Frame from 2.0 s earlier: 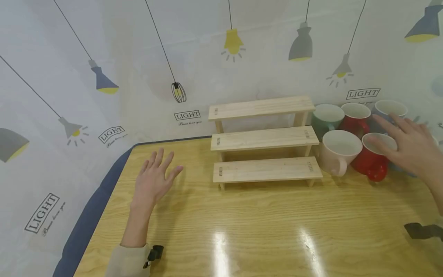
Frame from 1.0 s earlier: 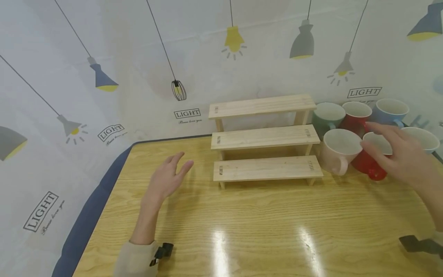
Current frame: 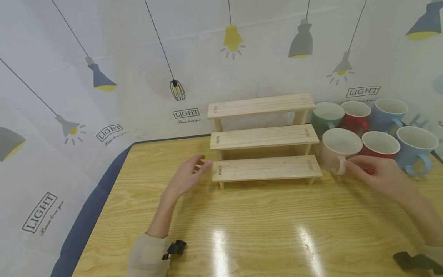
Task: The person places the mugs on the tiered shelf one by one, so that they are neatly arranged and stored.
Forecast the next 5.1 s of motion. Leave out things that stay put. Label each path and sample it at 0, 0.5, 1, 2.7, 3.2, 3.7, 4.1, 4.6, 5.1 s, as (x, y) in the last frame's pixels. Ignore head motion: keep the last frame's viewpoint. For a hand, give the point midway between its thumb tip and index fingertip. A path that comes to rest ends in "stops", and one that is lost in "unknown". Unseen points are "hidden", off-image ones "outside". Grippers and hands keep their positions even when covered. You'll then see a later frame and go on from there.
pink mug: (338, 150) (339, 150) (337, 149) hidden hidden (320, 113) (299, 103) (271, 95) (247, 93)
left hand: (209, 158) (217, 161) (220, 163) stops
right hand: (339, 164) (333, 167) (329, 164) unknown

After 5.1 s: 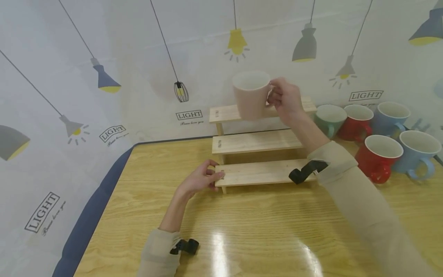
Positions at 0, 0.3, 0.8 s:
pink mug: (251, 95) (241, 95) hidden
right hand: (275, 91) (265, 89) unknown

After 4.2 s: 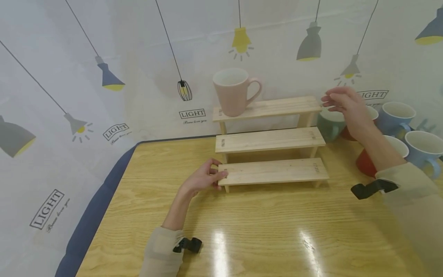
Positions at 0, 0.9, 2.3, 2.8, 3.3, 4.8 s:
right hand: (324, 96) (337, 119) (326, 130) (329, 131) (336, 129) unknown

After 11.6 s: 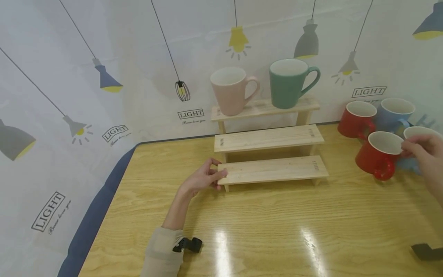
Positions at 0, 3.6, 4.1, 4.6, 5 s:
red mug: (379, 154) (366, 142) (342, 132) (308, 130) (288, 131)
right hand: (395, 142) (381, 134) (352, 123) (320, 120) (300, 119)

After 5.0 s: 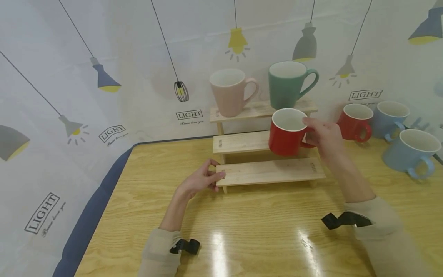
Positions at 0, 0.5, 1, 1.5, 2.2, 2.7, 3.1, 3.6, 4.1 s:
red mug: (288, 132) (270, 134) (256, 133) (241, 132) (234, 130) stops
right hand: (298, 121) (278, 123) (265, 124) (253, 126) (246, 124) (245, 123) (246, 123) (254, 122) (272, 122)

